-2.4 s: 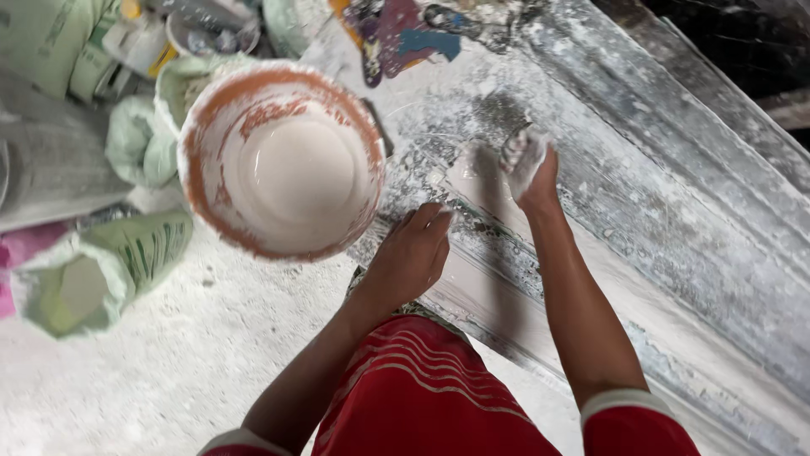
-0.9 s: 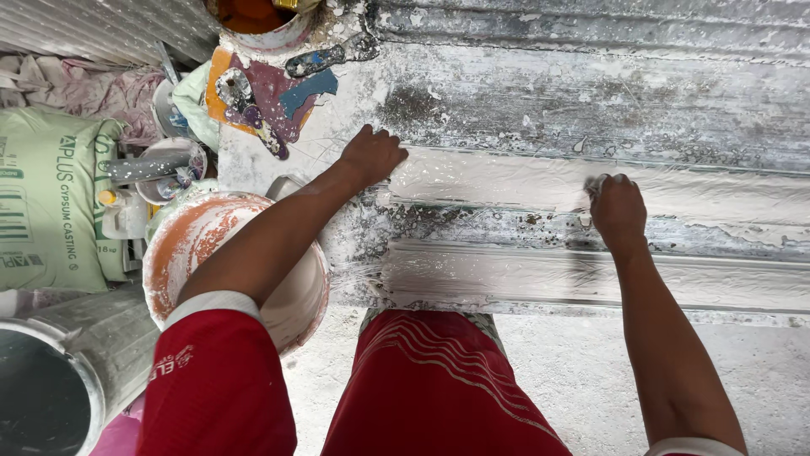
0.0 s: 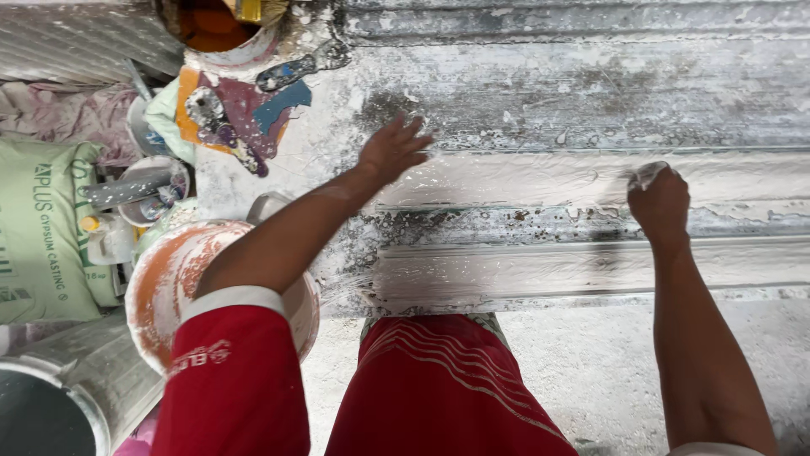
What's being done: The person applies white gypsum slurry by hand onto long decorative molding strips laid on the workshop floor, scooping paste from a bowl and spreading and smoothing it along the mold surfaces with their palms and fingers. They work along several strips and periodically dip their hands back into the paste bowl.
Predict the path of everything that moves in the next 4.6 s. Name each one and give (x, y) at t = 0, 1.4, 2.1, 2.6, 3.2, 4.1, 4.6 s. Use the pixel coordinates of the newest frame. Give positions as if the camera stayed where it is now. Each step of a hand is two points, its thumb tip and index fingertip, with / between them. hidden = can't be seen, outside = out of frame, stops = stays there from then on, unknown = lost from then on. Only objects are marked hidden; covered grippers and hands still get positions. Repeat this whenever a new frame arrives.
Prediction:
left hand: (390, 162)/(429, 157) (589, 135)/(592, 132) (357, 166)/(371, 159) (454, 162)/(480, 158) (617, 164)/(634, 154) outside outside
right hand: (632, 174)/(641, 174) (642, 173)/(642, 154) (547, 178)/(563, 148) (616, 199)/(645, 166) (660, 195)/(688, 171) outside outside

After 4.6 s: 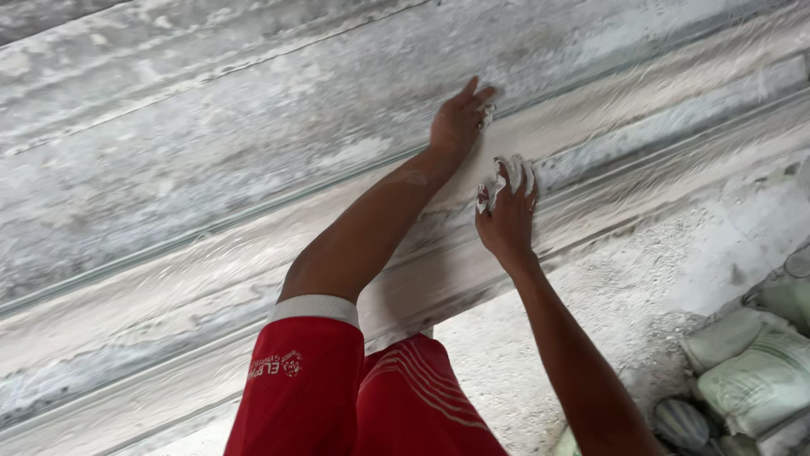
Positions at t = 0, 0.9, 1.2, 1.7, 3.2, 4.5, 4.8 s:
left hand: (463, 131)/(487, 108) (715, 11)/outside outside outside (667, 159)/(659, 137) (802, 21)/(799, 11) (803, 25)/(804, 19)
right hand: (484, 193)/(500, 163) (783, 75)/(795, 56) outside outside (672, 81)/(668, 42) (798, 32)/(773, 38) outside/(792, 34)

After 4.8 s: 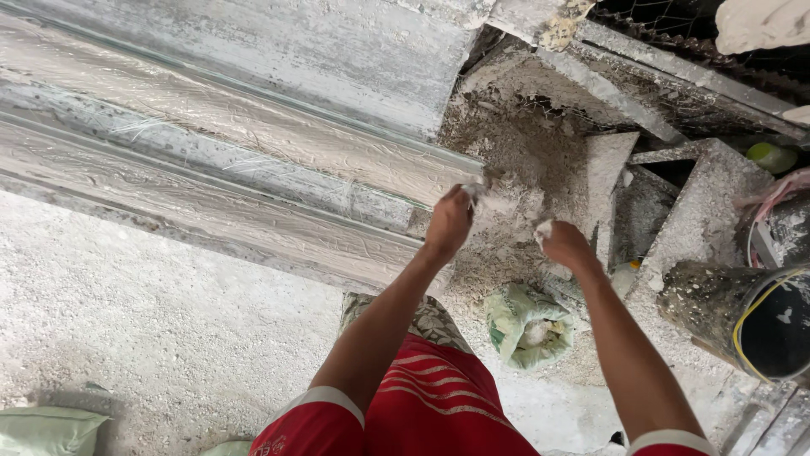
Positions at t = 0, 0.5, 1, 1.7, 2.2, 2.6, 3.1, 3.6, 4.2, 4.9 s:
left hand: (471, 198)/(477, 194) (434, 175)/(438, 180) (428, 196)/(423, 185) (460, 228)/(458, 209) (450, 234)/(455, 215) (449, 238)/(443, 226) (398, 217)/(392, 211) (325, 189)/(320, 181) (215, 148)/(217, 150) (225, 156)/(227, 155)
right hand: (537, 233)/(534, 227) (467, 198)/(464, 178) (468, 200)/(470, 181) (479, 197)/(482, 180) (476, 194)/(487, 175) (477, 217)/(472, 186) (396, 175)/(376, 151) (314, 155)/(295, 121) (219, 123)/(193, 88) (337, 161)/(324, 125)

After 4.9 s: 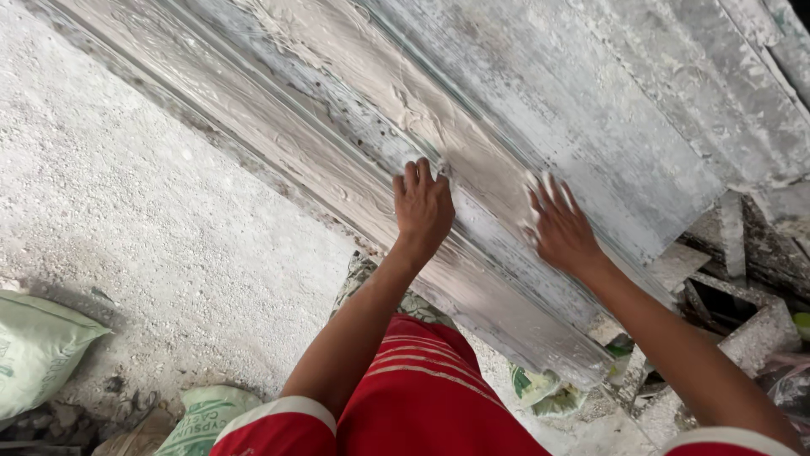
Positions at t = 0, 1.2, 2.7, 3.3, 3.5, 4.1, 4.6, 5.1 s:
left hand: (442, 192)/(438, 188) (336, 91)/(326, 72) outside outside outside outside outside outside
right hand: (531, 231)/(533, 191) (345, 48)/outside outside outside outside outside outside outside

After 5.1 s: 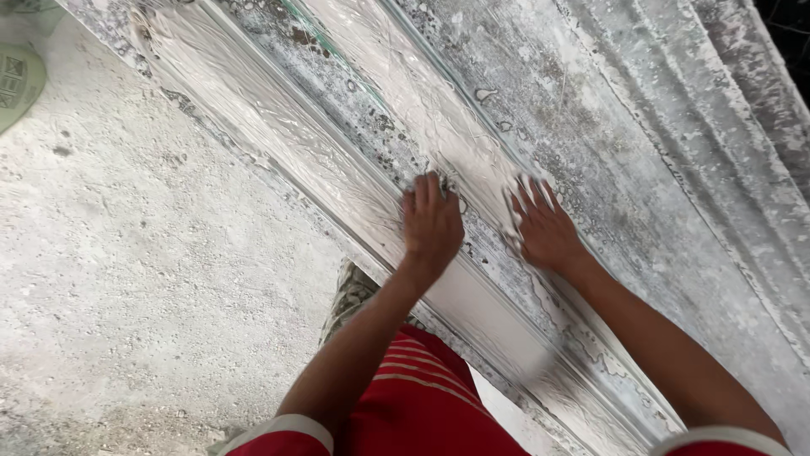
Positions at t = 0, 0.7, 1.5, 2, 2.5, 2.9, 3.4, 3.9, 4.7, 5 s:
left hand: (450, 205)/(442, 193) (363, 114)/(347, 94) outside (330, 97)/(322, 55) (485, 375)/(486, 361) (502, 451)/(498, 447) outside outside outside outside
right hand: (521, 230)/(516, 194) (378, 81)/(374, 26) (295, 9)/outside (428, 132)/(455, 92) (578, 300)/(595, 273) (665, 389)/(675, 370) outside/(748, 455) outside outside (710, 437)/(722, 416)

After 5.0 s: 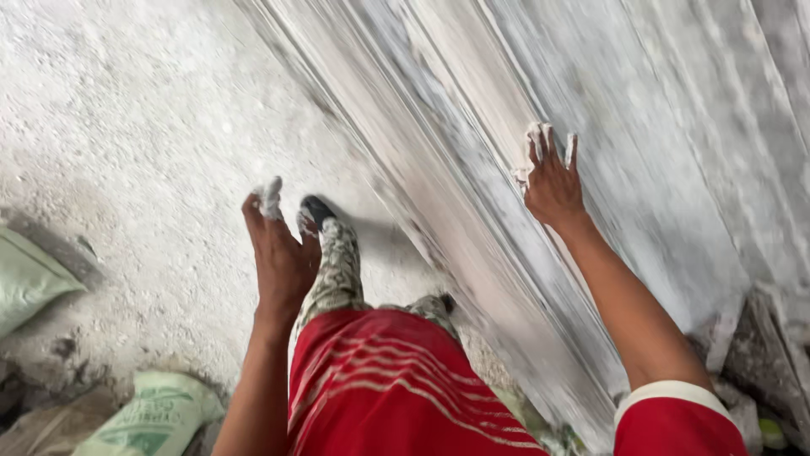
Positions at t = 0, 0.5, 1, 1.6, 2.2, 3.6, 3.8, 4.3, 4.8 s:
left hand: (308, 217)/(277, 175) (13, 3)/outside outside outside outside outside outside outside outside
right hand: (522, 172)/(535, 134) outside outside outside outside outside outside outside outside

